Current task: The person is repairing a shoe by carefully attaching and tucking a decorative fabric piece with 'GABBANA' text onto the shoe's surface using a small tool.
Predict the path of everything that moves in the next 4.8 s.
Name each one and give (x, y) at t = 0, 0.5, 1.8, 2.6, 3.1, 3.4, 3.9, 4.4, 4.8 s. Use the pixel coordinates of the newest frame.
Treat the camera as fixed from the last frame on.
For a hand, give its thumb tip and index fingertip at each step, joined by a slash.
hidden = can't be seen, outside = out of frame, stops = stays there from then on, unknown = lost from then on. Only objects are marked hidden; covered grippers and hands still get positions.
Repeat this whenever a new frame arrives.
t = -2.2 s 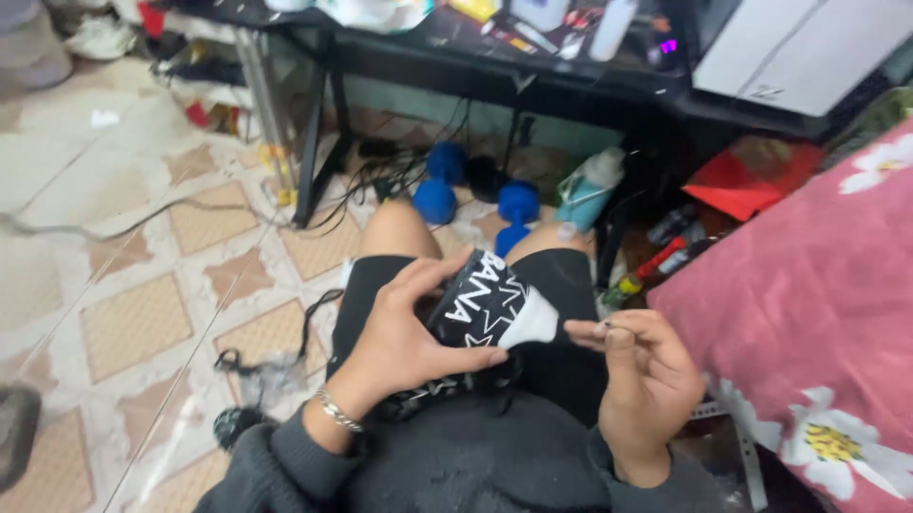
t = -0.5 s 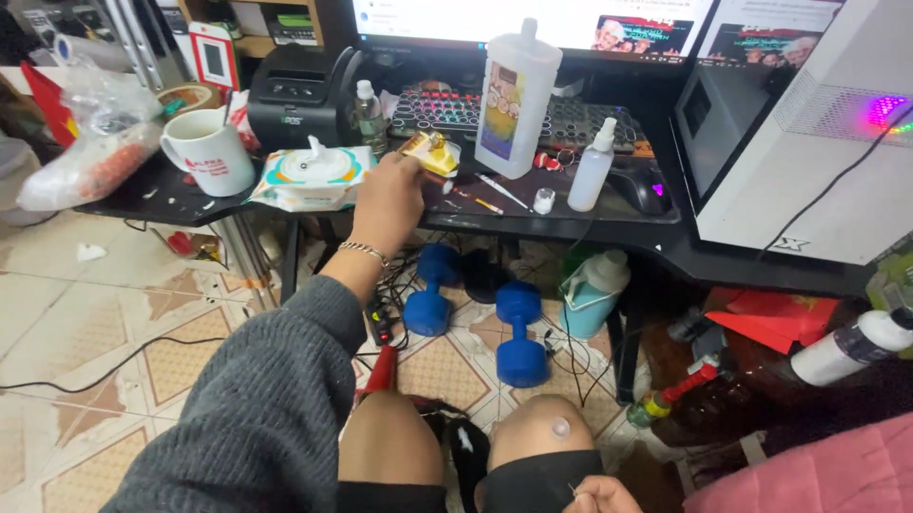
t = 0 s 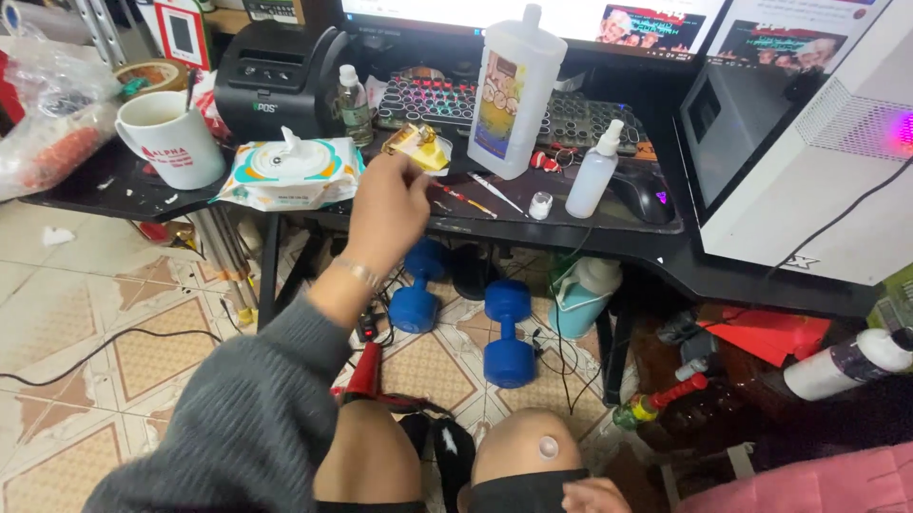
thin toothpick tool: hidden (549, 438) (595, 455) (540, 465) (507, 471) (506, 471) (490, 465) (498, 473) (495, 507)
small white cotton piece: (477, 288) (539, 428) hidden (487, 448) (498, 459) (495, 463) (484, 463) (493, 470) (492, 502)
left hand: (426, 189)/(422, 189) (525, 429)/(525, 436) (481, 319)/(489, 298) (475, 455)/(484, 448) (482, 470)/(490, 457) (478, 471)/(488, 459) (479, 464)/(485, 462) (483, 473)/(489, 468) (485, 493)/(486, 489)
right hand: (579, 502)/(573, 478) (544, 448)/(548, 418) (566, 457)/(569, 438) (526, 485)/(524, 454) (509, 484)/(512, 470) (510, 482)/(514, 470) (491, 482)/(497, 466) (499, 490)/(498, 484) (500, 506)/outside

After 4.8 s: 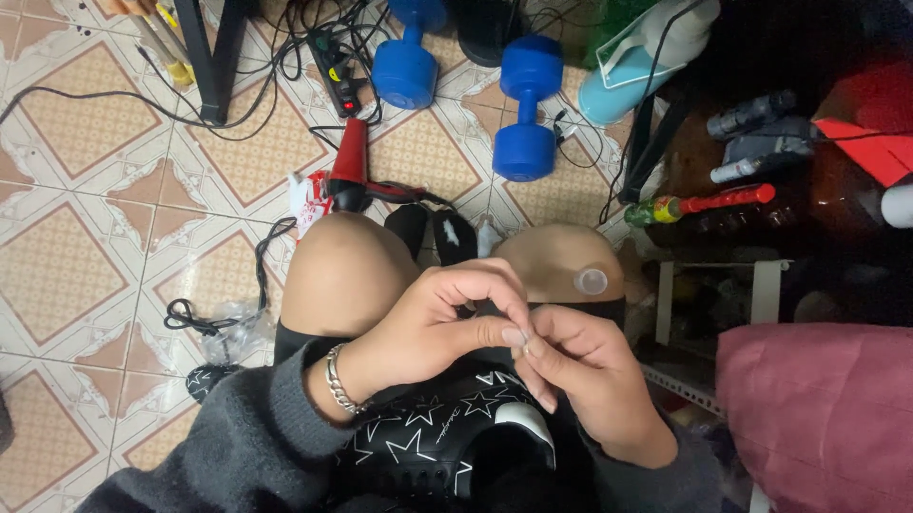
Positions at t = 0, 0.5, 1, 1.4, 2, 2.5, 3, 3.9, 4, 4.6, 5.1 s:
black star-patterned GABBANA sneaker: (449, 432) (449, 432) (449, 432) (449, 432) (449, 432) (449, 432) (449, 432) (494, 407) (486, 406) (476, 410) (463, 417)
thin toothpick tool: (526, 345) (523, 314) (522, 342) (528, 332) (525, 317) (532, 319) (522, 320) (626, 277) (621, 275) (620, 276) (690, 311)
small white cotton piece: (524, 339) (524, 334) (524, 329) (524, 325) (520, 308) (525, 312) (511, 304) hidden hidden hidden (668, 304)
left hand: (518, 334)/(520, 330) (514, 314)/(511, 310) (518, 340)/(513, 337) (511, 310)/(529, 316) (517, 312)/(519, 312) (519, 318)/(520, 316) (517, 313)/(522, 310) (515, 495)/(502, 478) (495, 505)/(482, 485) (497, 511)/(486, 500) outside/(443, 474)
right hand: (530, 339)/(516, 353) (527, 332)/(526, 324) (526, 343)/(513, 354) (534, 336)/(519, 351) (538, 333)/(518, 321) (538, 334)/(529, 324) (528, 349)/(530, 322) (634, 283)/(646, 261) (621, 279)/(628, 258) (625, 280)/(630, 258) (723, 323)/(714, 314)

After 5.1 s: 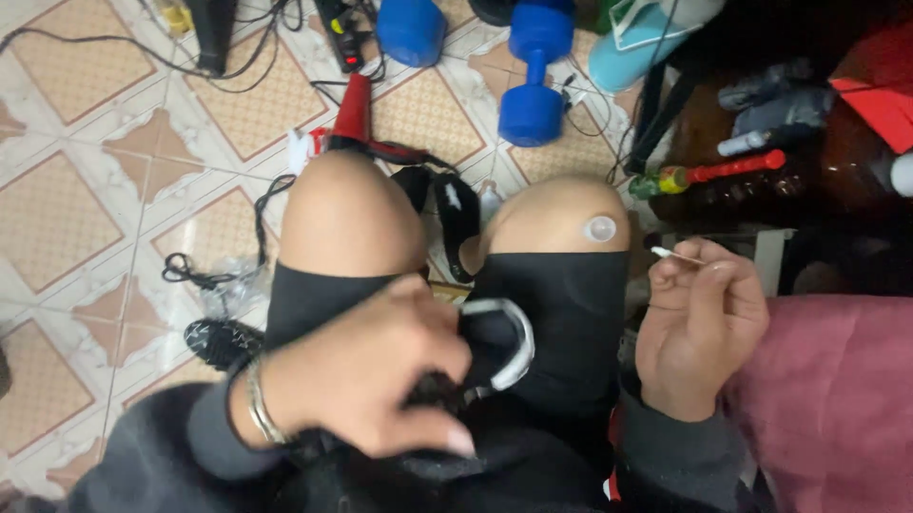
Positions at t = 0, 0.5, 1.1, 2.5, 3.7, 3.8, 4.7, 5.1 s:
black star-patterned GABBANA sneaker: (454, 368) (374, 412) (375, 490) outside outside outside outside outside
thin toothpick tool: (682, 258) (671, 367) (611, 472) outside outside outside outside outside
small white cotton piece: (660, 251) (640, 352) (583, 462) outside outside outside outside outside
left hand: (462, 453)/(428, 403) (348, 365)/(374, 326) (339, 497)/(358, 444) outside outside outside outside outside
right hand: (714, 268)/(706, 260) (682, 379)/(683, 361) (637, 489)/(651, 485) outside outside outside outside outside

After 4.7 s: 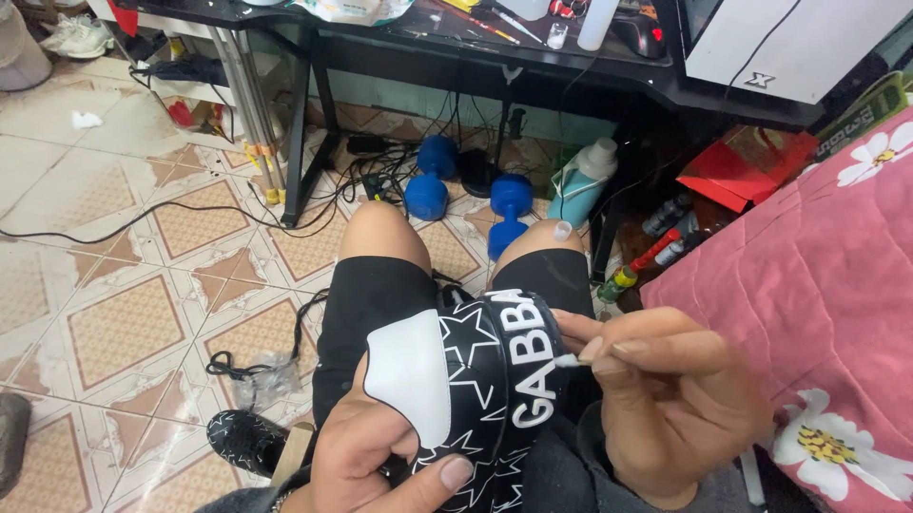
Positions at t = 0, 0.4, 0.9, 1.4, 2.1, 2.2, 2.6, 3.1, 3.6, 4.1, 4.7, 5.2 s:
black star-patterned GABBANA sneaker: (475, 399) (476, 398) (476, 396) (476, 395) (473, 391) (464, 381) (416, 329) (430, 345) stops
thin toothpick tool: (585, 361) (586, 368) (581, 372) (579, 367) (576, 370) (601, 345) (590, 313) (516, 376) (498, 376) stops
small white cotton piece: (566, 361) (567, 368) (562, 372) (562, 367) (558, 373) (585, 348) (574, 310) (502, 376) (484, 375) stops
left hand: (453, 466)/(405, 484) (452, 463)/(418, 474) (452, 461)/(417, 472) (451, 456)/(413, 471) (449, 452)/(414, 467) (440, 441)/(419, 437) (387, 366)/(395, 325) (423, 352)/(425, 332) (425, 344)/(425, 336) stops
right hand: (604, 355)/(633, 360) (607, 360)/(630, 364) (600, 363)/(625, 366) (594, 361)/(621, 367) (604, 359)/(626, 359) (628, 346)/(645, 339) (610, 322)/(613, 325) (531, 374)/(540, 372) (512, 375)/(527, 378) (506, 370)/(522, 374) stops

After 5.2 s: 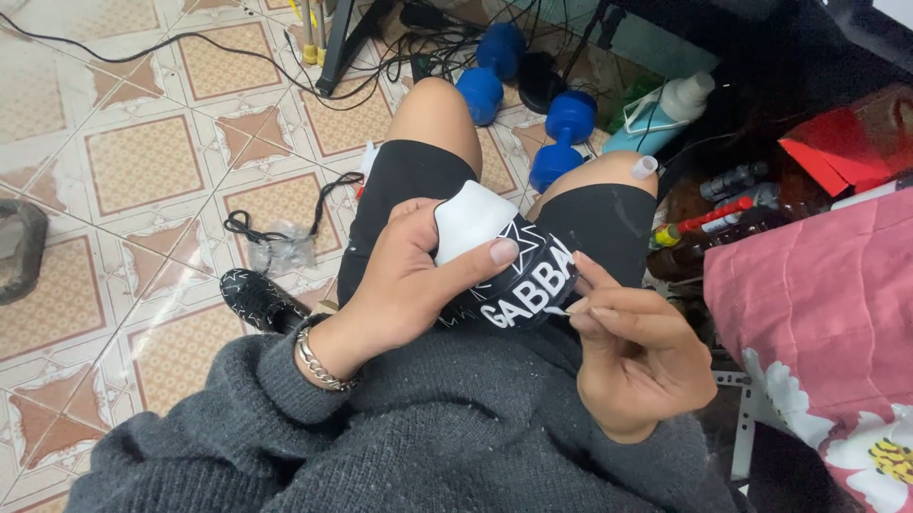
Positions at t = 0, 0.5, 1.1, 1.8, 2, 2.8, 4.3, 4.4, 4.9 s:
thin toothpick tool: (571, 313) (571, 310) (570, 314) (567, 313) (564, 317) (576, 308) (578, 312) (582, 307) (602, 317)
small white cotton piece: (556, 311) (557, 310) (556, 314) (553, 312) (550, 317) (562, 308) (562, 311) (568, 306) (585, 313)
left hand: (501, 261)/(493, 249) (505, 267)/(497, 255) (505, 266)/(497, 253) (506, 267)/(498, 254) (505, 268)/(499, 252) (504, 270)/(500, 255) (499, 270)/(499, 256) (499, 271)/(502, 257) (513, 286)/(509, 259)
right hand: (578, 311)/(602, 318) (581, 303)/(604, 309) (577, 306)/(601, 312) (575, 307)/(601, 313) (577, 306)/(599, 312) (588, 299)/(611, 303) (589, 307)/(614, 308) (591, 305)/(616, 307) (622, 322)/(648, 325)

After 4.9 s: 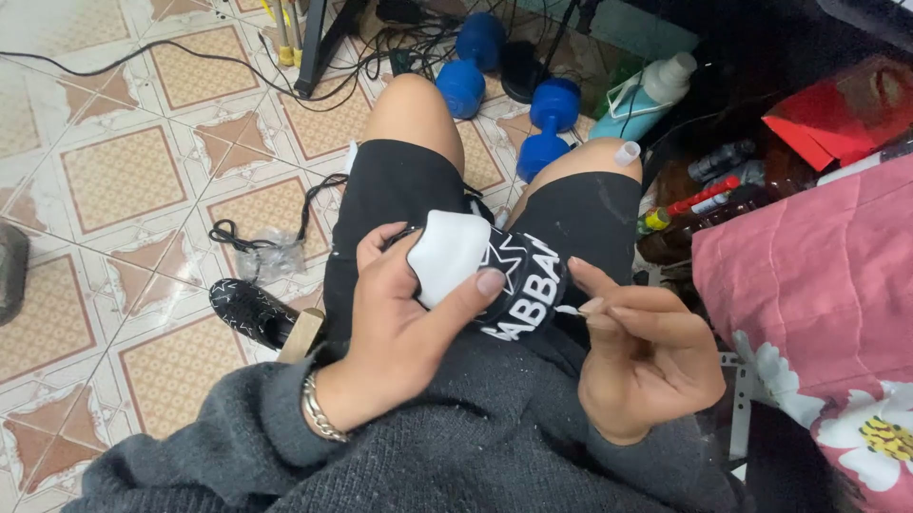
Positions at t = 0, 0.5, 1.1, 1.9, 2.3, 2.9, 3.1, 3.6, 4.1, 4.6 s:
thin toothpick tool: (582, 312) (564, 304) (557, 303) (562, 303) (567, 301) (560, 301) (561, 301) (568, 302) (565, 302) (595, 311)
small white cotton piece: (565, 309) (551, 298) (543, 298) (549, 300) (554, 298) (548, 300) (549, 300) (555, 300) (552, 297) (580, 305)
left hand: (491, 286)/(486, 258) (502, 289)/(495, 272) (507, 290)/(497, 273) (507, 289)/(499, 278) (507, 288)/(499, 276) (510, 289)/(500, 282) (508, 289)/(500, 278) (505, 289)/(498, 275) (501, 287)/(492, 271) (497, 282)/(488, 270)
right hand: (602, 316)/(628, 317) (574, 306)/(597, 317) (561, 312)/(584, 325) (572, 305)/(593, 313) (575, 302)/(597, 311) (570, 301)/(593, 312) (570, 300)/(594, 310) (576, 300)/(601, 313) (575, 300)/(598, 317) (601, 317)/(627, 325)

